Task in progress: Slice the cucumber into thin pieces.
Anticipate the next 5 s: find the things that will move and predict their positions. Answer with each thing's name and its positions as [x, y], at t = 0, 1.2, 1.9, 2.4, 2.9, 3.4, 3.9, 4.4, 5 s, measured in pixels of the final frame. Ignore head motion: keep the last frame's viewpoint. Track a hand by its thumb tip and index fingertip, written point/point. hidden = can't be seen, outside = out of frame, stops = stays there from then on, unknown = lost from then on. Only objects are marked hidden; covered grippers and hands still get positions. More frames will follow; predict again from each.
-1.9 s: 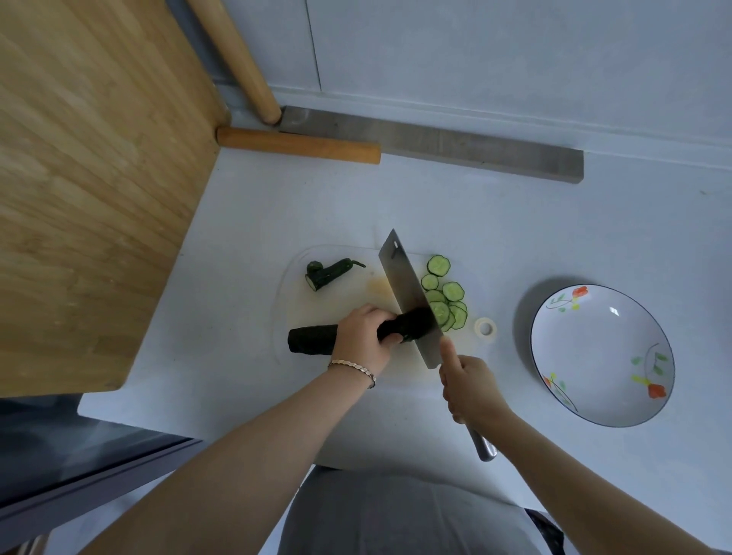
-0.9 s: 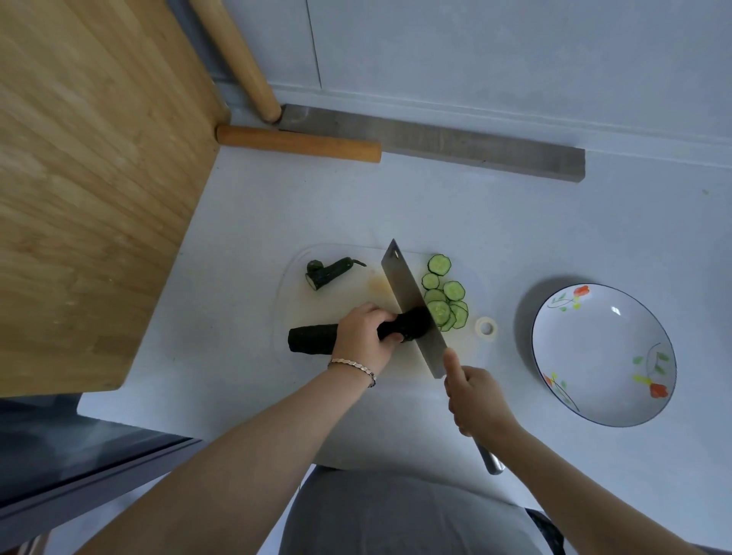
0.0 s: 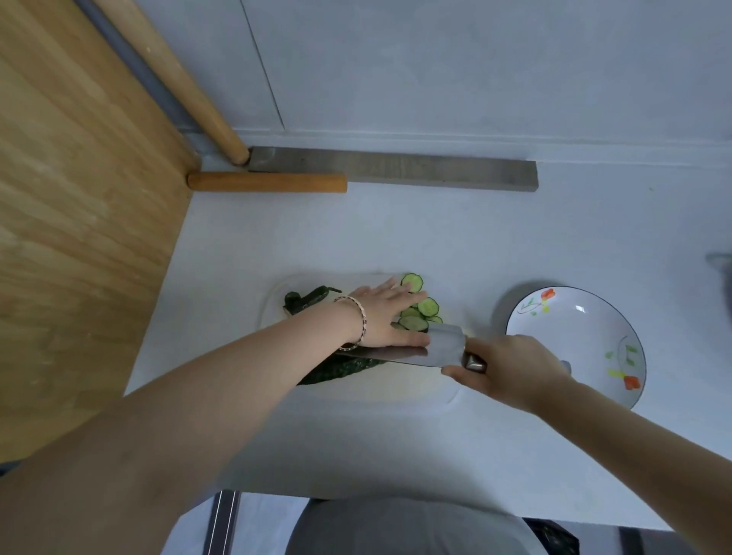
steel cleaver: [414, 349] [423, 328] [429, 320] [401, 325] [396, 333] [399, 318] [395, 330] [406, 319] [397, 325]
long dark green cucumber: [337, 366] [322, 365] [335, 355] stops
pile of cucumber slices: [417, 310] [383, 321] stops
left hand: [428, 337]/[426, 291] [359, 361]/[355, 336] [378, 356]/[374, 332] [379, 348]/[373, 334] [378, 346]/[375, 333] [379, 346]/[373, 332] [378, 344]/[374, 331] [373, 351]/[368, 337] [373, 348]/[367, 335]
right hand: [440, 362]/[457, 343] [458, 342]/[491, 390] [460, 340]/[488, 392] [431, 346]/[461, 392] [424, 354]/[447, 400] [429, 343]/[454, 392] [422, 358]/[444, 401] [430, 346]/[446, 394] [427, 354]/[447, 400]

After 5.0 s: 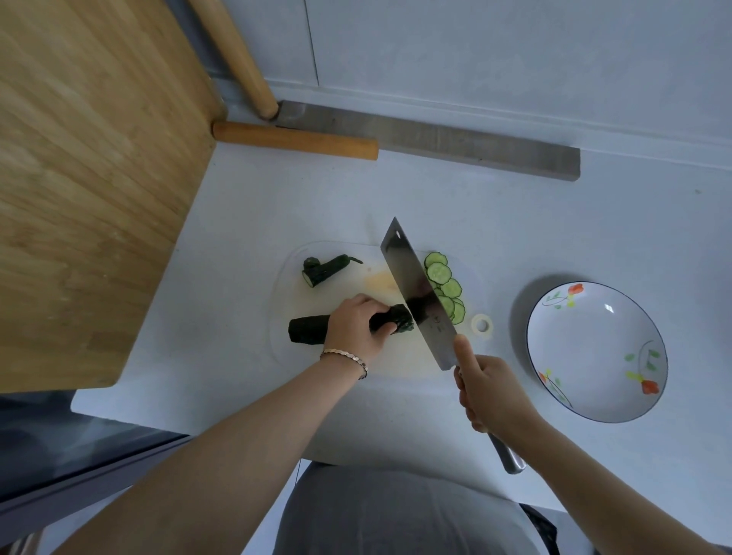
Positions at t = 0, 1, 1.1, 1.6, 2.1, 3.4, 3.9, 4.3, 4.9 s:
steel cleaver: [422, 302] [423, 303] [426, 299] [416, 303] [405, 309] [403, 299] [416, 297] [406, 296] [421, 295]
left hand: [392, 323]/[387, 309] [394, 323]/[387, 311] [393, 323]/[388, 311] [393, 323]/[387, 311] [392, 324]/[387, 313] [396, 324]/[390, 315] [390, 324]/[387, 314] [390, 325]/[388, 315] [387, 298]/[385, 288]
right hand: [451, 334]/[467, 383] [446, 334]/[457, 381] [451, 331]/[467, 380] [444, 333]/[464, 381] [429, 341]/[448, 383] [426, 326]/[447, 368] [446, 326]/[467, 374] [435, 328]/[455, 371] [448, 323]/[467, 372]

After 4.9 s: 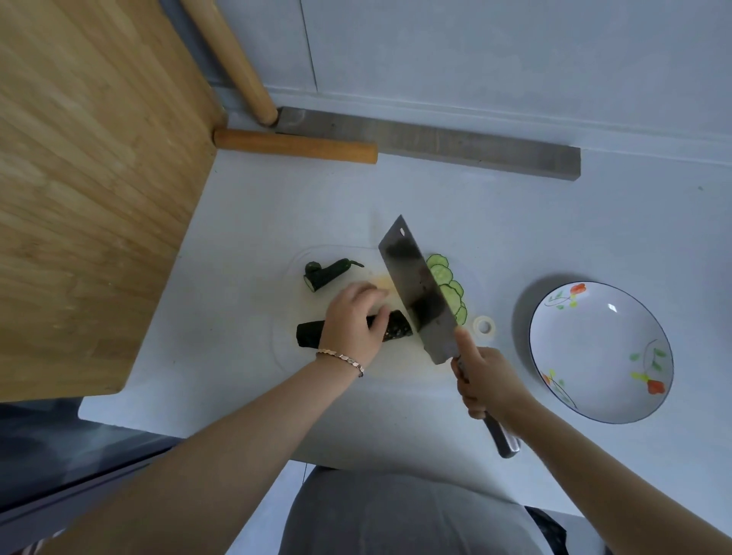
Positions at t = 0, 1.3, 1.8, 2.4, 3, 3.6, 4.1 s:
steel cleaver: [422, 298] [438, 321] [460, 307] [419, 308] [437, 299] [424, 301] [423, 313]
left hand: [388, 301]/[386, 292] [455, 297]/[460, 262] [387, 186]/[392, 174] [381, 331]/[377, 311] [399, 336]/[398, 318] stops
right hand: [450, 326]/[469, 374] [466, 341]/[503, 338] [500, 341]/[543, 373] [447, 338]/[467, 385] [462, 325]/[479, 375] [451, 328]/[475, 377] [449, 343]/[470, 393]

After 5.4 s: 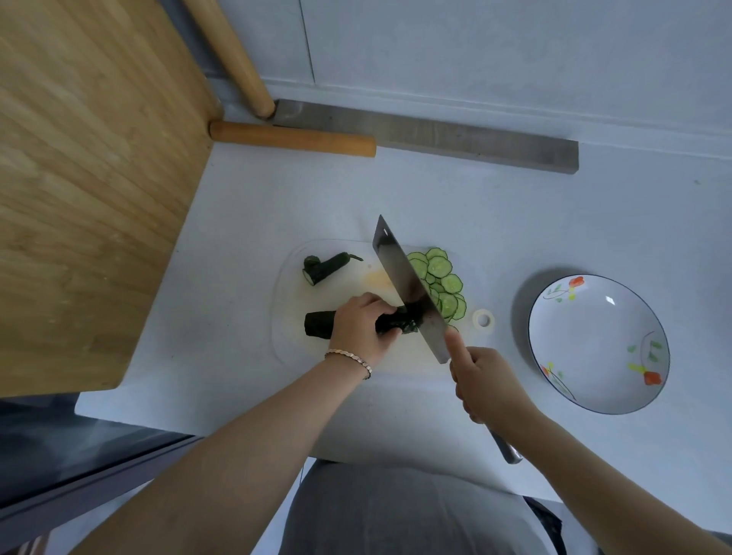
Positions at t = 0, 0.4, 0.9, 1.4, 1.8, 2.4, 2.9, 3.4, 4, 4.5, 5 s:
steel cleaver: [415, 296] [407, 299] [419, 291] [411, 300] [420, 292] [419, 296] [414, 299] [407, 298] [418, 288] [403, 286] [418, 271]
left hand: [396, 333]/[393, 317] [396, 331]/[392, 318] [397, 326]/[391, 310] [396, 327]/[392, 314] [393, 326]/[392, 310] [393, 325]/[391, 311] [392, 326]/[390, 312] [392, 326]/[391, 312] [401, 328]/[398, 315] [401, 327]/[398, 315] [417, 283]/[406, 246]
right hand: [444, 329]/[464, 376] [428, 329]/[444, 372] [449, 322]/[467, 372] [435, 329]/[453, 373] [444, 318]/[460, 366] [446, 325]/[465, 376] [443, 330]/[461, 381] [431, 329]/[441, 374] [447, 318]/[468, 367] [427, 316]/[437, 358] [450, 314]/[483, 350]

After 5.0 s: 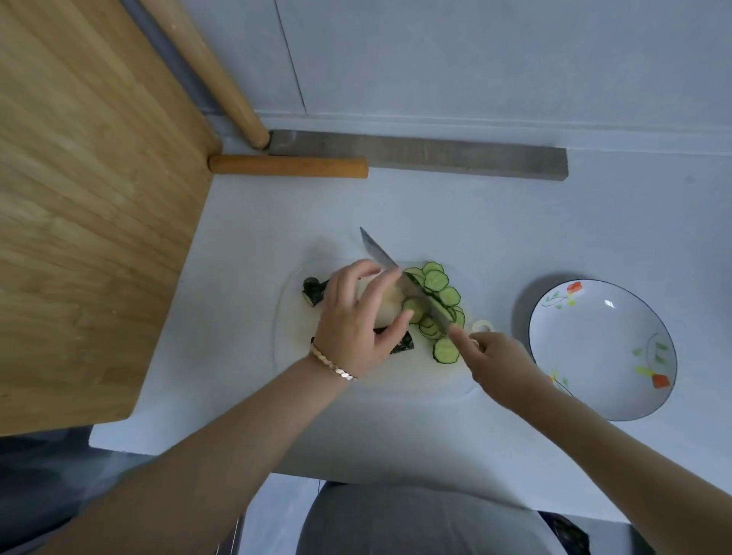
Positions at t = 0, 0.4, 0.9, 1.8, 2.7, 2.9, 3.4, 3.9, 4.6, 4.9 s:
steel cleaver: [412, 287] [439, 320] [435, 326] [443, 331] [422, 306] [423, 301] [412, 309] [405, 315] [409, 314] [400, 315]
left hand: [408, 301]/[396, 266] [441, 301]/[446, 287] [447, 326]/[447, 275] [386, 251]/[382, 237] [386, 348]/[383, 321] [393, 345]/[390, 324] [392, 357]/[390, 336] [392, 344]/[389, 327] stops
right hand: [446, 328]/[480, 363] [453, 332]/[500, 353] [460, 341]/[496, 341] [491, 354]/[527, 356] [445, 331]/[462, 378] [449, 328]/[471, 377] [438, 334]/[465, 382] [429, 344]/[447, 387] [440, 340]/[462, 388] [425, 345]/[442, 386]

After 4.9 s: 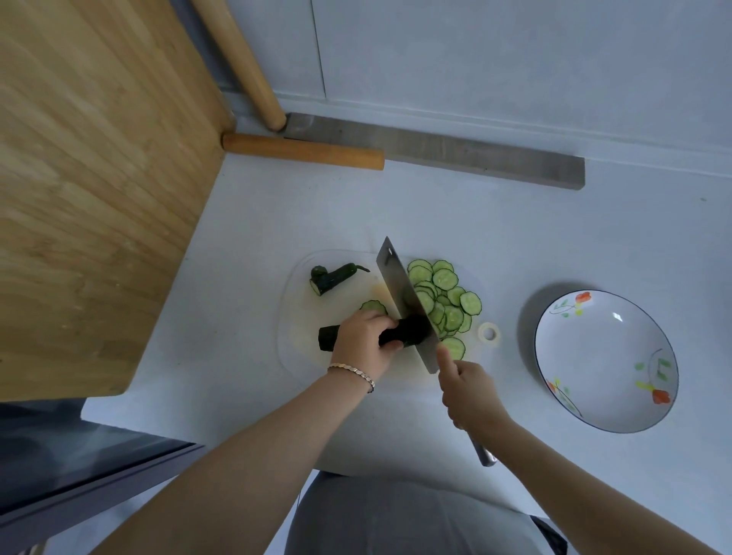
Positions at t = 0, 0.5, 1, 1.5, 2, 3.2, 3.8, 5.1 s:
steel cleaver: [409, 311] [419, 303] [409, 313] [416, 303] [411, 316] [403, 310] [423, 300] [421, 303]
right hand: [433, 343]/[447, 385] [447, 334]/[466, 382] [432, 344]/[453, 386] [446, 336]/[465, 386] [438, 345]/[453, 391] [425, 342]/[446, 383] [452, 333]/[474, 379] [449, 333]/[469, 382]

